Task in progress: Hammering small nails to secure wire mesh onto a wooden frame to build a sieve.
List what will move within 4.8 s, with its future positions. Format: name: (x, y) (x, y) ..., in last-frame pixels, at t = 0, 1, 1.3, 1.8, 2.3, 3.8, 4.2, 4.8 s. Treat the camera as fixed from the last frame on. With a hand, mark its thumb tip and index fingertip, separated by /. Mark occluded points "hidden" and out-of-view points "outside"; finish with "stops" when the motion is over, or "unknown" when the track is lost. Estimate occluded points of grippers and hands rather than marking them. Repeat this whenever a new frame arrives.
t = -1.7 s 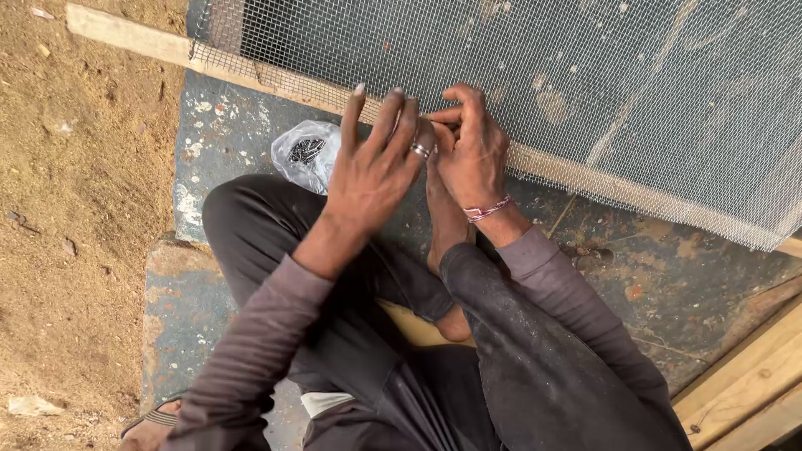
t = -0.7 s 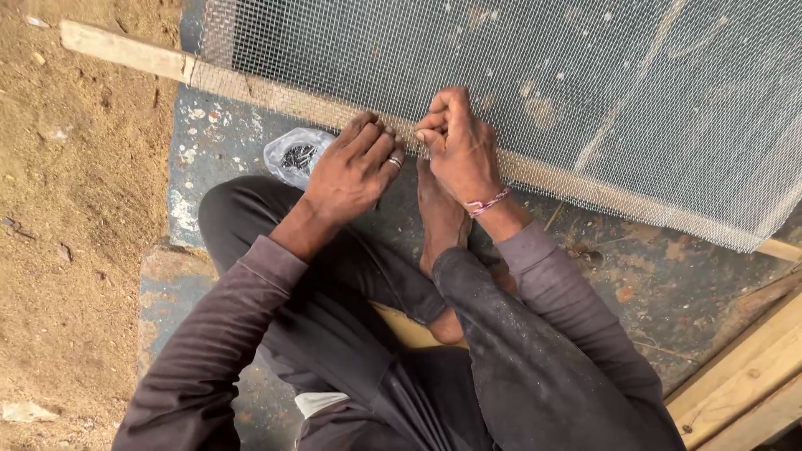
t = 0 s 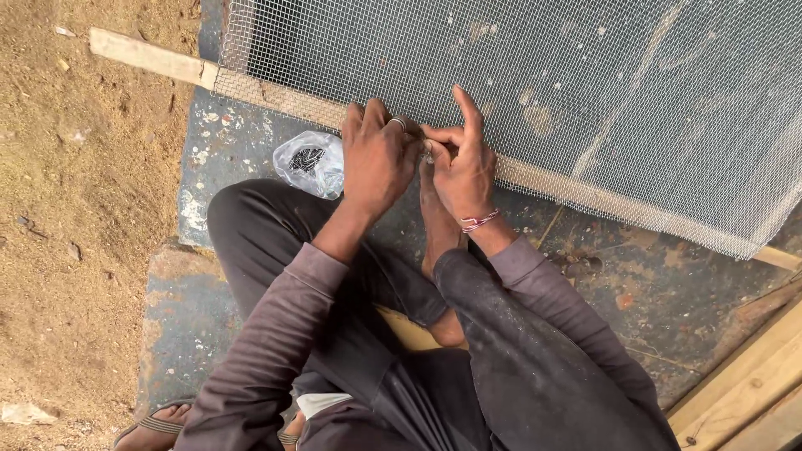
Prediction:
ball-peen hammer with wooden handle: (578, 267) (572, 281) (571, 285) (614, 240) (476, 167) (517, 144) (530, 145) (455, 164)
left hand: (419, 144)/(411, 134) (428, 136)/(422, 125) (422, 138)/(418, 129) (409, 128)/(405, 121) (408, 134)/(402, 119) (385, 130)/(380, 97) (382, 135)/(376, 104) (385, 140)/(377, 112)
right hand: (428, 140)/(460, 86) (434, 194)/(439, 169) (432, 182)/(434, 162) (558, 263)/(557, 242) (472, 214)/(476, 195) (498, 203)/(498, 179) (502, 205)/(500, 182) (470, 206)/(475, 187)

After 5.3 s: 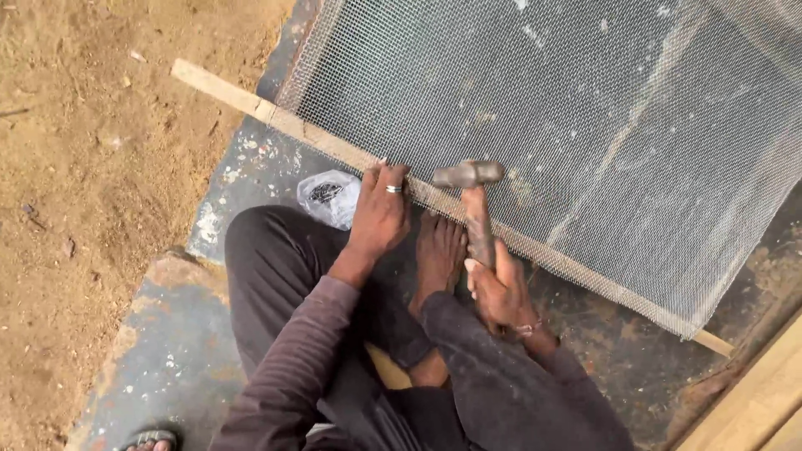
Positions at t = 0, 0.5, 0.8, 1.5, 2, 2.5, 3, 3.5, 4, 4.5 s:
ball-peen hammer with wooden handle: (476, 215) (515, 214) (463, 221) (471, 222) (454, 219) (450, 233) (426, 259) (421, 268) (420, 269) (425, 279)
left hand: (405, 193)/(406, 166) (401, 188)/(405, 161) (395, 190)/(388, 151) (396, 192)/(388, 146) (395, 195)/(387, 149) (388, 194)/(384, 149) (333, 205)/(332, 202) (338, 212)/(325, 201) (338, 210)/(335, 197) (376, 260)/(363, 250)
right hand: (473, 263)/(475, 252) (490, 261)/(486, 244) (461, 265)/(464, 249) (462, 262)/(471, 238) (460, 260)/(473, 240) (456, 278)/(466, 256) (451, 298)/(454, 266) (446, 304)/(449, 270) (447, 305)/(449, 270) (450, 285)/(457, 253)

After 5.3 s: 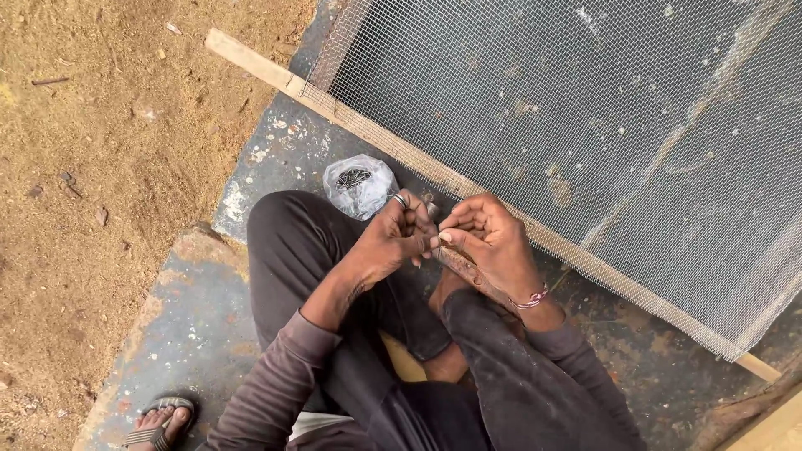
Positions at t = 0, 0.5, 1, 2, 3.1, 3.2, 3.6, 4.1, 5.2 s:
small metal nail: (437, 238) (454, 175) (439, 138) (392, 115) (388, 119) (388, 118) (391, 117) hidden hidden
left hand: (437, 240)/(423, 216) (387, 112)/(368, 142) (374, 129)/(357, 156) (377, 119)/(365, 137) (380, 121)/(370, 143) (380, 121)/(369, 144) (384, 124)/(368, 110) (387, 122)/(387, 116) (389, 119)/(387, 115)
right hand: (447, 233)/(454, 213) (460, 175)/(485, 164) (445, 133)/(468, 119) (396, 113)/(417, 92) (392, 118)/(412, 88) (393, 119)/(415, 83) (396, 122)/(426, 72) (401, 127)/(441, 69) (401, 143)/(423, 80)

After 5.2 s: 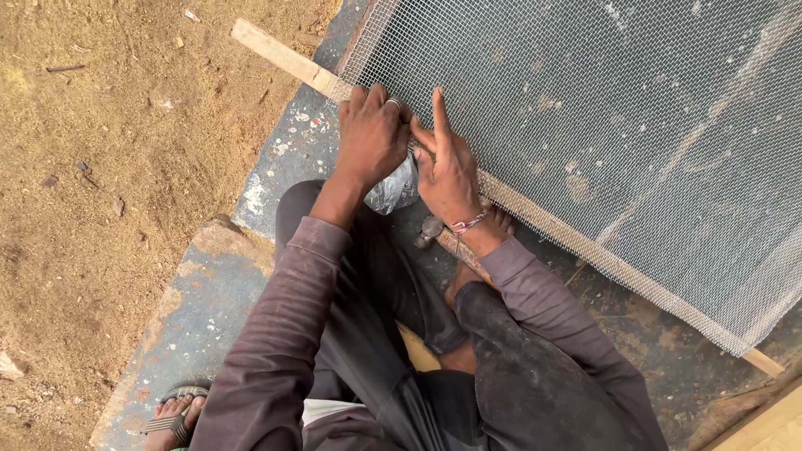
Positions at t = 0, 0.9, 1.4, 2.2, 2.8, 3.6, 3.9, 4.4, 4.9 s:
ball-peen hammer with wooden handle: (457, 248) (491, 220) (461, 172) (463, 167) (490, 196) (487, 179) (460, 179) (496, 172) (515, 172)
left hand: (405, 125)/(403, 121) (413, 130)/(411, 120) (409, 136)/(407, 124) (408, 134)/(406, 117) (398, 128)/(404, 100) (373, 109)/(358, 109) (371, 102)/(353, 103) (366, 103)/(350, 101) (364, 101)/(346, 104)
right hand: (418, 151)/(446, 90) (497, 275)/(487, 215) (451, 222)/(473, 175) (453, 216)/(474, 161) (478, 244)/(499, 194) (465, 231)/(488, 178) (455, 225)/(475, 169) (468, 229)/(478, 178) (478, 223)/(502, 173)

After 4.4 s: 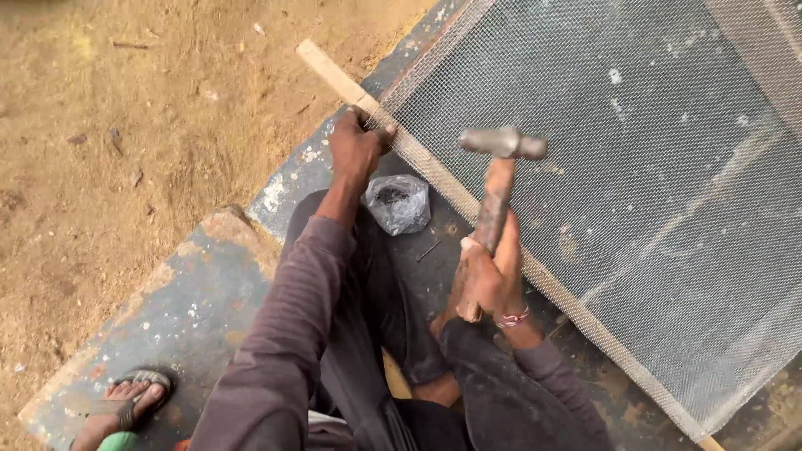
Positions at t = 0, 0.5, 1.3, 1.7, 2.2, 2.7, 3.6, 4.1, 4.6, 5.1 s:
ball-peen hammer with wooden handle: (496, 198) (512, 202) (491, 218) (452, 213) (451, 205) (457, 215) (490, 264) (506, 261) (511, 260) (517, 258)
small metal nail: hidden hidden hidden hidden hidden hidden hidden hidden (382, 157) (389, 111)
left hand: (392, 124)/(378, 120) (390, 122)/(374, 122) (393, 135)/(374, 129) (391, 127)/(380, 122) (384, 130)/(370, 126) (385, 132)/(374, 129) (398, 217)/(397, 210) (399, 218)/(399, 204) (378, 167)/(368, 155) (385, 108)/(397, 102)
right hand: (463, 245)/(479, 203) (472, 242)/(499, 203) (469, 246)/(484, 221) (442, 246)/(461, 216) (434, 248)/(460, 204) (439, 256)/(468, 214) (479, 309)/(495, 262) (490, 302)/(508, 258) (494, 300)/(512, 257) (500, 297)/(519, 255)

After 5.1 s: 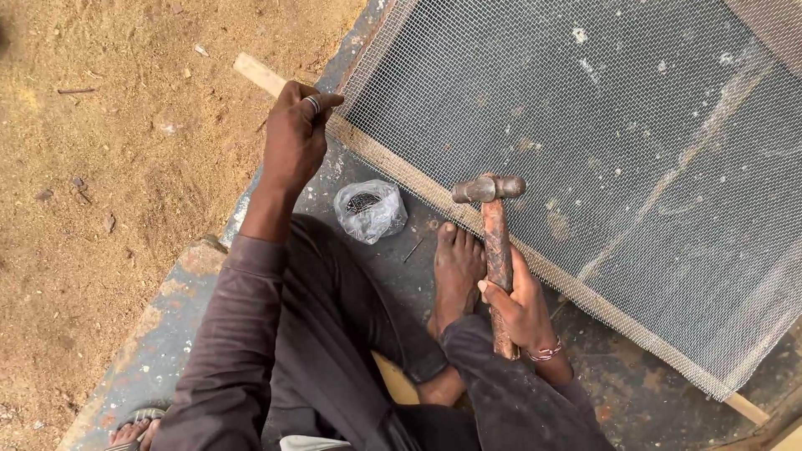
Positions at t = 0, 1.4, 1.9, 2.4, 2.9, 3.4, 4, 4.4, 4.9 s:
ball-peen hammer with wooden handle: (496, 241) (492, 244) (493, 243) (440, 209) (383, 149) (377, 142) (378, 140) (422, 140) (410, 157)
left hand: (328, 108)/(339, 99) (345, 117)/(347, 114) (344, 124)/(352, 102) (340, 121)/(330, 87) (337, 121)/(322, 99) (338, 116)/(320, 99) (336, 121)/(320, 107) (314, 105)/(293, 83) (296, 111)/(290, 77)
right hand: (484, 284)/(499, 237) (480, 287)/(496, 241) (481, 287)/(498, 241) (437, 258)/(449, 207) (379, 200)/(398, 151) (378, 192)/(396, 144) (383, 193)/(394, 144) (398, 201)/(424, 147) (393, 199)/(413, 152)

